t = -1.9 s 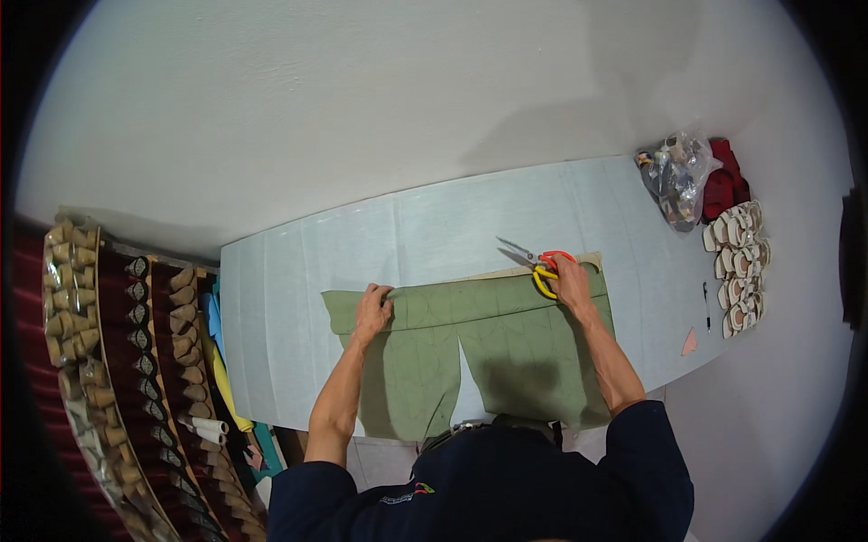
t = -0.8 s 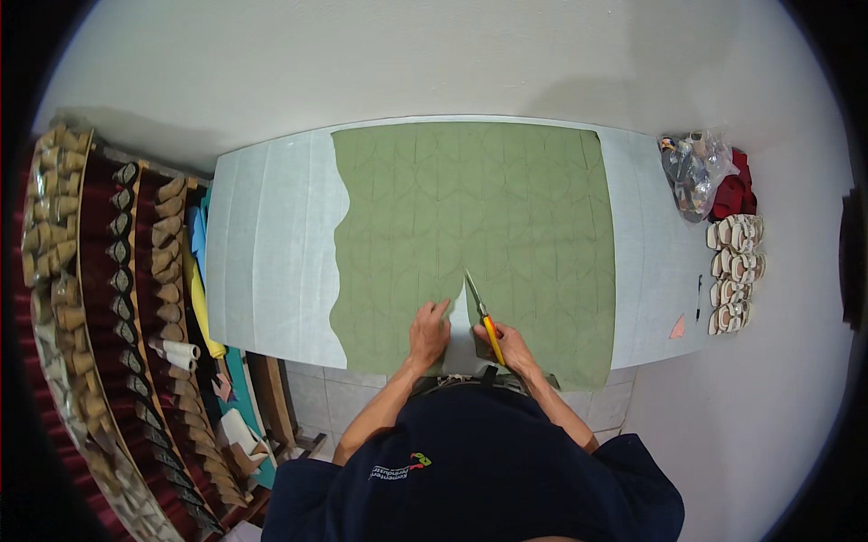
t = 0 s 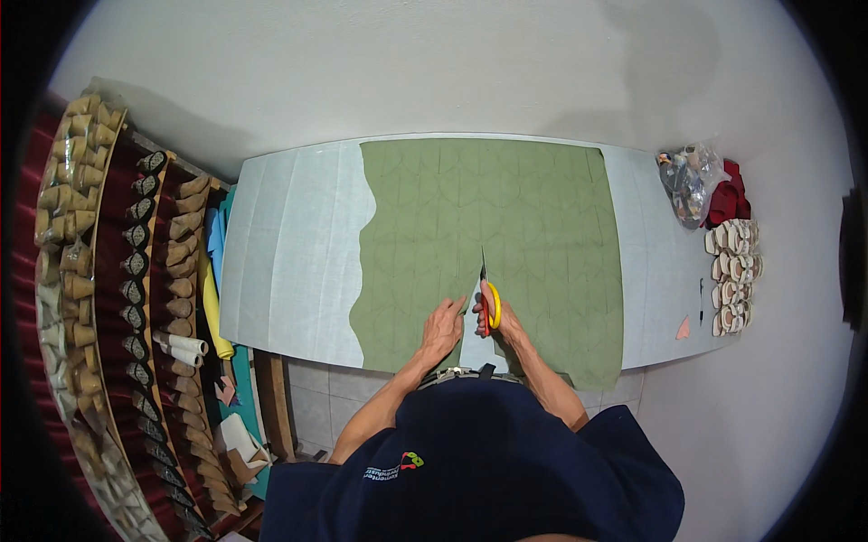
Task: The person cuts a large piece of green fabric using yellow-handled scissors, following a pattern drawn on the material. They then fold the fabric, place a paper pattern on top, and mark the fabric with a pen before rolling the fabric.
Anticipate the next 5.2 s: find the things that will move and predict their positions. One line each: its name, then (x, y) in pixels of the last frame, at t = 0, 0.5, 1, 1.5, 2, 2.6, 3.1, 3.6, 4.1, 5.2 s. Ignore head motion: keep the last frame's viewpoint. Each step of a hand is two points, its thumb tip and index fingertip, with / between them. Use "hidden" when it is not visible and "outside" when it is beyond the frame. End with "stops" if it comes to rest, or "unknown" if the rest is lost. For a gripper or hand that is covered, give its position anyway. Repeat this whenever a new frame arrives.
yellow and red handled scissors: (487, 290) (485, 289) (482, 278) (482, 267) (481, 256) (482, 239) (482, 225) (483, 215) (482, 206) (483, 184)
wavy-edged green fabric with tan backing: (434, 251) (433, 250) (430, 247) (429, 245) (426, 244) (425, 242) (422, 239) stops
right hand: (484, 281)/(478, 311) (480, 284)/(482, 312) (474, 272)/(476, 302) (474, 262)/(476, 290) (474, 249)/(476, 279) (473, 232)/(476, 263) (474, 219)/(477, 251) (473, 209)/(478, 240) (473, 199)/(477, 230) (474, 175)/(477, 207)

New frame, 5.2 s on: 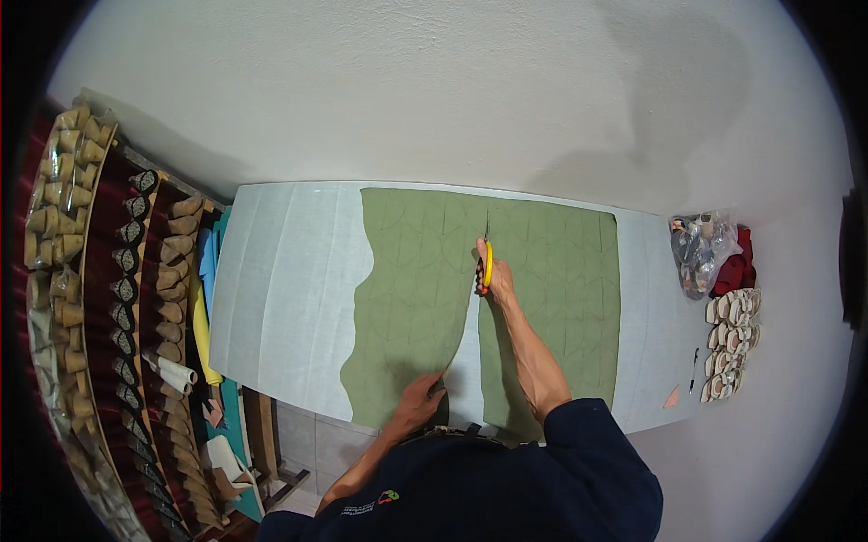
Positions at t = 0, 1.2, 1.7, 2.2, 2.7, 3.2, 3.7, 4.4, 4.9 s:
yellow and red handled scissors: (488, 248) (487, 225) (512, 259) (555, 326) (545, 343) stops
wavy-edged green fabric with tan backing: (419, 295) (418, 294) (423, 304) (428, 304) (380, 360) (192, 304) (120, 297) (293, 329) (312, 347)
left hand: (443, 391)/(442, 372) (449, 399)/(450, 379) (442, 388)/(439, 368) (379, 354)/(358, 336) (330, 397)/(341, 378) (39, 276)/(47, 255) (126, 397)/(116, 373) (295, 439)/(308, 407) (315, 453)/(322, 425)
right hand: (480, 238)/(480, 270) (481, 218)/(483, 248) (507, 254)/(520, 260) (538, 327)/(548, 323) (426, 360)/(424, 357) (66, 123)/(86, 98) (222, 312)/(212, 295) (368, 385)/(381, 383) (408, 447)/(398, 447)

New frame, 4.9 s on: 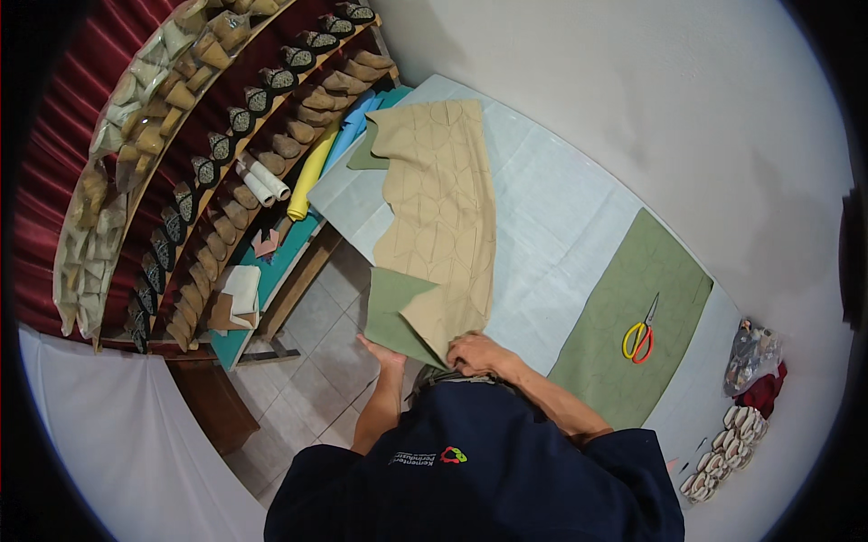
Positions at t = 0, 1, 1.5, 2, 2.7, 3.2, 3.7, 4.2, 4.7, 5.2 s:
wavy-edged green fabric with tan backing: (441, 230) (441, 238) (651, 220) (629, 267) (640, 249) (538, 182) (515, 220) (528, 236) (515, 222) (507, 225)
left hand: (356, 330)/(380, 309) (378, 299)/(390, 284) (700, 346)/(688, 340) (530, 249)/(520, 225) (551, 129)/(548, 133) (399, 23)/(400, 28) (401, 124)/(386, 98) (565, 367)/(577, 337) (553, 339)/(554, 342) (556, 343)/(549, 333)
right hand: (464, 368)/(453, 365) (462, 348)/(452, 338) (633, 376)/(633, 373) (627, 400)/(619, 398) (677, 431)/(678, 423) (722, 366)/(719, 360) (591, 387)/(591, 393) (598, 354)/(594, 358) (596, 345)/(602, 306) (600, 329)/(589, 308)

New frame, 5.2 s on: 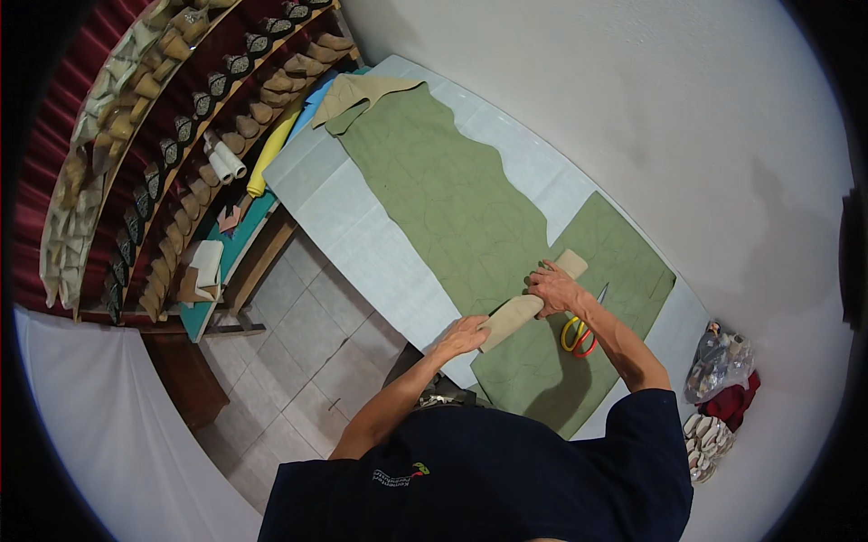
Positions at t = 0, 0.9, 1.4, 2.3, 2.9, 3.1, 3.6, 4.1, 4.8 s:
wavy-edged green fabric with tan backing: (445, 203) (438, 208) (437, 225) (434, 219) (471, 246) (461, 233) (478, 235) (505, 97) (420, 171)
left hand: (488, 327)/(484, 317) (502, 347)/(496, 327) (486, 367)/(486, 349) (509, 384)/(515, 371) (405, 141)/(412, 153) (420, 132)/(427, 152) (436, 101)/(443, 111) (374, 23)/(378, 24) (431, 315)/(462, 267)
right hand: (540, 318)/(530, 294) (541, 336)/(538, 321) (531, 336)/(522, 320) (533, 325)/(549, 319) (603, 408)/(609, 408) (596, 437)/(599, 442) (633, 484)/(631, 486) (671, 454)/(674, 443) (479, 353)/(488, 342)

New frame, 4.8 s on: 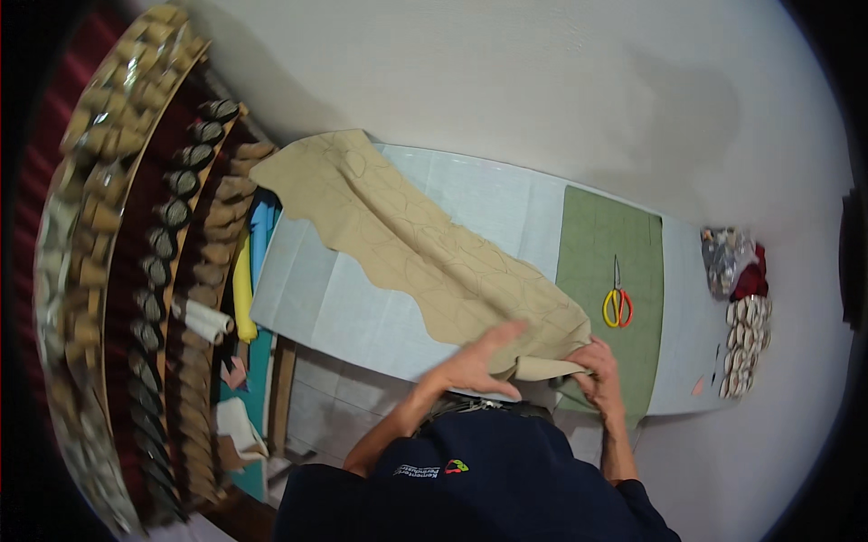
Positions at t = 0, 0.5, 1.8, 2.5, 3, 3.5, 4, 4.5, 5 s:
wavy-edged green fabric with tan backing: (427, 251) (482, 315) (531, 336) (524, 330) (531, 337) (521, 332) (513, 316) (516, 317) (509, 311)
left hand: (513, 370)/(516, 317) (570, 417)/(585, 390) (562, 437)/(556, 431) (557, 438)/(543, 437) (603, 420)/(592, 405) (597, 417)/(583, 404) (592, 413)/(582, 400) (585, 399)/(582, 380) (593, 401)/(583, 390)
right hand: (569, 375)/(570, 362) (597, 370)/(599, 349) (634, 362)/(637, 363) (612, 409)/(597, 388) (623, 406)/(613, 392) (621, 398)/(609, 390) (610, 388)/(597, 378) (615, 394)/(600, 375) (602, 385)/(596, 373)

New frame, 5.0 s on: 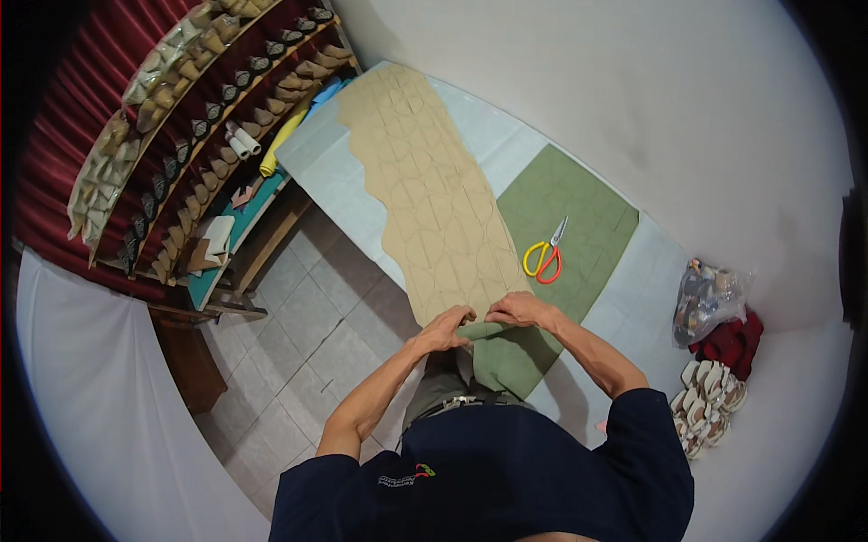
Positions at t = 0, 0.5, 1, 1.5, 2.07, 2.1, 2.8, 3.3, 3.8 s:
wavy-edged green fabric with tan backing: (429, 196) (424, 199) (420, 185) (417, 178) (429, 170) (431, 169) (413, 163) (406, 148) (407, 141)
black pen: (654, 407) (654, 407) (654, 407) (654, 407) (654, 407) (654, 407) (626, 358) (410, 164) (401, 146)
left hand: (474, 340)/(471, 323) (467, 327)/(468, 315) (455, 312)/(458, 289) (450, 302)/(449, 275) (439, 268)/(445, 254) (440, 268)/(446, 255) (430, 267)/(424, 239) (424, 258)/(424, 235) (428, 260)/(434, 233)
right hand: (488, 325)/(494, 317) (486, 317)/(487, 302) (481, 301)/(480, 281) (461, 265)/(468, 246) (627, 420)/(638, 426) (632, 427)/(640, 433) (625, 357)/(623, 362) (422, 186)/(425, 185) (412, 171)/(418, 171)

